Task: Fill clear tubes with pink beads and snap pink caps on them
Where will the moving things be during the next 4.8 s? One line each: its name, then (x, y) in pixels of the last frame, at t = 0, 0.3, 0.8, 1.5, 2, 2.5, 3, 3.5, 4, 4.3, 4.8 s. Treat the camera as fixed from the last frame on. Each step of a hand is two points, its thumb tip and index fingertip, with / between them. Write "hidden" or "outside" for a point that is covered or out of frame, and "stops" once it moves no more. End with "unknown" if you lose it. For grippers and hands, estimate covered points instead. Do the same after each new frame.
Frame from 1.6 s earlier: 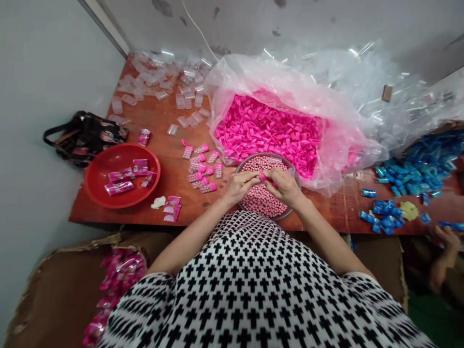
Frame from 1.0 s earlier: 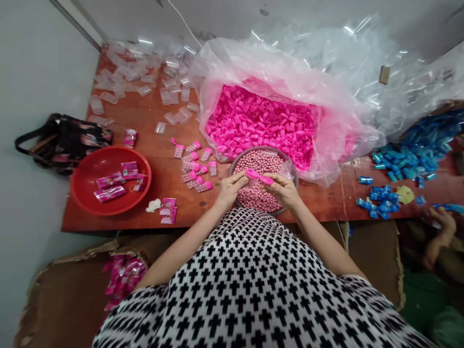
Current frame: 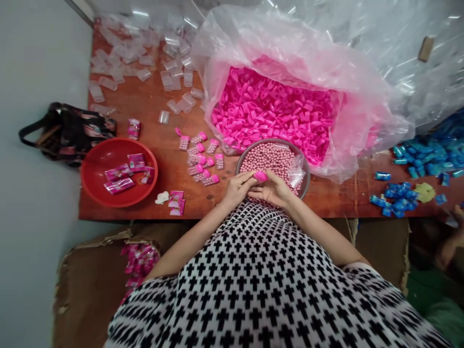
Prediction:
pink flip cap: (260, 176) (260, 181) hidden hidden hidden hidden hidden (192, 171) stops
clear bead tube: (254, 183) (254, 187) hidden hidden hidden hidden hidden (185, 175) stops
empty clear plastic tube: (296, 180) (296, 180) (296, 180) (296, 180) (296, 180) (296, 180) (296, 180) (296, 180) (296, 180) (292, 173) (284, 179)
left hand: (256, 180)/(260, 174) (258, 181)/(264, 179) (207, 165)/(206, 158) (237, 134)/(240, 134) (252, 106)/(255, 109) (238, 116)/(244, 110) (232, 149)/(232, 153) (272, 154)/(273, 147) (278, 178)/(273, 168) (276, 175)/(269, 178) (280, 185)/(277, 177)
right hand: (261, 172)/(252, 177) (258, 175)/(256, 177) (243, 151)/(245, 150) (264, 156)/(262, 156) (259, 150)/(256, 151) (221, 151)/(222, 153) (287, 123)/(286, 120) (280, 154)/(278, 151) (293, 179)/(295, 175) (292, 177)/(293, 172) (290, 177)/(287, 177)

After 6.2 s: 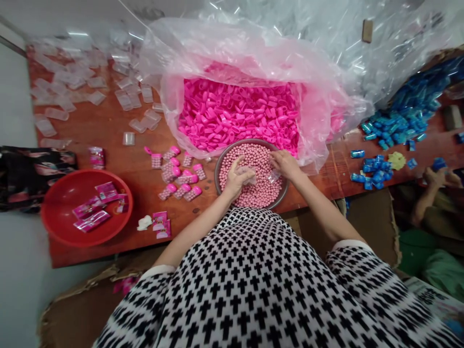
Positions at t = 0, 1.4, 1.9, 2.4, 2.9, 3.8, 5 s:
pink flip cap: hidden hidden hidden hidden hidden (273, 139) (256, 174)
empty clear plastic tube: (274, 176) (269, 171) (252, 170) (250, 170) (252, 173) (274, 176) (274, 176)
left hand: (254, 172)/(244, 157) (238, 162)/(237, 153) (245, 161)/(250, 156) (243, 176)/(242, 167) (246, 175)/(248, 168) (247, 167)/(247, 160) (254, 175)/(257, 171)
right hand: (270, 161)/(269, 155) (265, 174)/(265, 163) (245, 178)/(248, 166) (247, 176)/(252, 160) (251, 174)/(251, 176) (277, 142)/(270, 137) (258, 177)/(250, 169)

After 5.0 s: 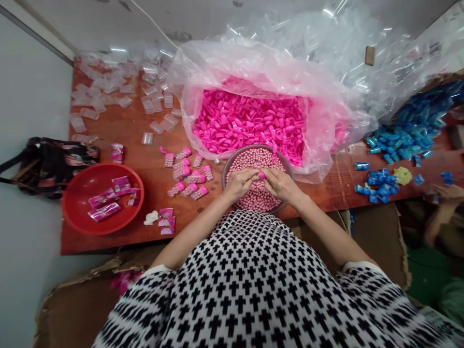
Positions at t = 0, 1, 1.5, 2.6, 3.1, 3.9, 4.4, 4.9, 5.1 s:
clear bead tube: (254, 178) (252, 180) (247, 197) (195, 181) stops
pink flip cap: (262, 176) (265, 179) (252, 192) (204, 182) stops
pink flip cap: (275, 150) (275, 150) (275, 150) (275, 150) (275, 150) (260, 163) (269, 167) (260, 177) (262, 177)
left hand: (260, 176)/(263, 173) (256, 181)/(259, 176) (249, 193)/(254, 191) (253, 176)/(250, 177) (251, 176)/(252, 173) (255, 169)/(257, 166) (257, 176)/(260, 171) (257, 179)/(262, 177) (259, 179)/(264, 177)
right hand: (264, 178)/(256, 171) (272, 177)/(267, 175) (249, 190)/(243, 192) (256, 180)/(256, 175) (260, 184)/(262, 181) (261, 169)/(261, 162) (266, 173)/(267, 167) (261, 182)/(260, 181) (262, 181)/(262, 183)

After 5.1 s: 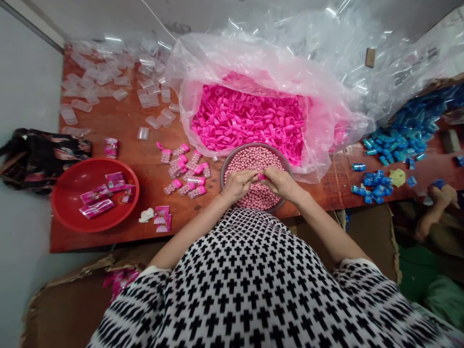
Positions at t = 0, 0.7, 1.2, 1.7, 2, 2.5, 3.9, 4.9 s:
clear bead tube: (254, 178) (245, 172) (251, 180) (210, 171) hidden hidden hidden hidden
pink flip cap: (261, 177) (258, 171) (258, 176) (218, 167) (208, 164) (208, 164) hidden hidden
clear bead tube: hidden hidden hidden hidden hidden (250, 170) (246, 162) (266, 167)
pink flip cap: hidden hidden hidden hidden hidden hidden (277, 131) (280, 161)
empty clear plastic tube: (277, 180) (277, 180) (277, 180) (277, 180) (271, 175) (258, 171) (275, 181) (275, 181)
left hand: (258, 179)/(263, 176) (249, 171)/(249, 165) (254, 179)/(259, 175) (213, 172)/(217, 167) (231, 172)/(233, 168) (255, 173)/(253, 170) (252, 163)/(250, 159) (271, 170)/(269, 166)
right hand: (261, 181)/(261, 183) (269, 177)/(267, 165) (261, 175)/(256, 178) (252, 177)/(249, 176) (268, 176)/(267, 171) (258, 175)/(255, 170) (280, 135)/(277, 134) (281, 167)/(276, 157)

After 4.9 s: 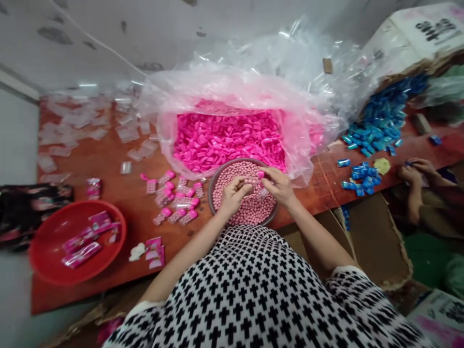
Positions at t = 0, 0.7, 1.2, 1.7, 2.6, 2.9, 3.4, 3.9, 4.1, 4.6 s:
clear bead tube: (248, 183) (245, 189) (244, 190) (241, 196) (176, 193) hidden hidden hidden hidden hidden
pink flip cap: (260, 175) (251, 186) (253, 187) (246, 191) (180, 182) hidden hidden hidden hidden hidden
clear bead tube: hidden hidden hidden hidden (238, 184) (238, 184) (241, 180) (240, 182) (240, 183) (232, 176)
empty clear plastic tube: (264, 193) hidden hidden hidden (263, 192) (265, 190) (262, 190) (249, 185) (250, 187) (263, 192)
left hand: (252, 186)/(251, 181) (251, 189)/(253, 184) (248, 192)/(250, 188) (244, 194)/(248, 190) (190, 194)/(187, 185) (236, 190)/(237, 184) (247, 182)/(245, 181) (245, 186)/(247, 182) (244, 187)/(246, 183) (239, 183)/(240, 177)
right hand: (263, 181)/(255, 171) (256, 191)/(245, 180) (258, 187)/(252, 183) (246, 189)/(244, 192) (263, 188)/(262, 187) (269, 190)/(269, 183) (259, 183)/(256, 176) (248, 189)/(246, 185) (250, 192)/(250, 190) (258, 146)/(258, 146)

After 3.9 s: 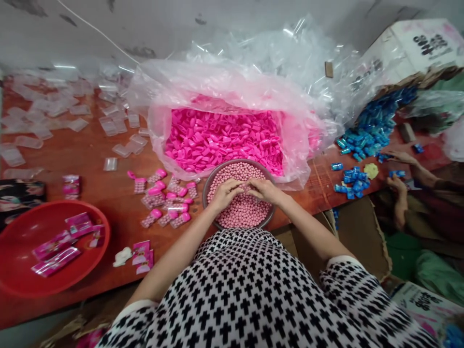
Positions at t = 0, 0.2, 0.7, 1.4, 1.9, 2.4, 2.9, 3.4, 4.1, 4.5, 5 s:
clear bead tube: (240, 187) (240, 188) (232, 180) (233, 174) (234, 194) (236, 202) (235, 197) (240, 218) (231, 225) (229, 222) (223, 224)
pink flip cap: hidden hidden (258, 146) (245, 165) (244, 183) (247, 193) (251, 189) (247, 210) (241, 213) (238, 209) (232, 210)
empty clear plastic tube: (247, 188) (248, 190) (261, 195) stops
left hand: (244, 189)/(246, 185) (242, 190)/(244, 186) (238, 186)/(238, 180) (237, 174)/(238, 170) (242, 190)/(244, 182) (246, 197)/(250, 190) (240, 193)/(242, 185) (244, 212)/(249, 210) (236, 213)/(240, 209) (232, 209)/(235, 204) (227, 210)/(230, 205)
right hand: (247, 192)/(245, 188) (249, 195)/(249, 193) (257, 148)/(257, 148) (246, 171)/(241, 163) (246, 189)/(240, 178) (247, 200)/(240, 193) (258, 196)/(253, 186) (244, 208)/(242, 209) (240, 208)/(236, 210) (237, 200)/(230, 211) (233, 206)/(226, 210)

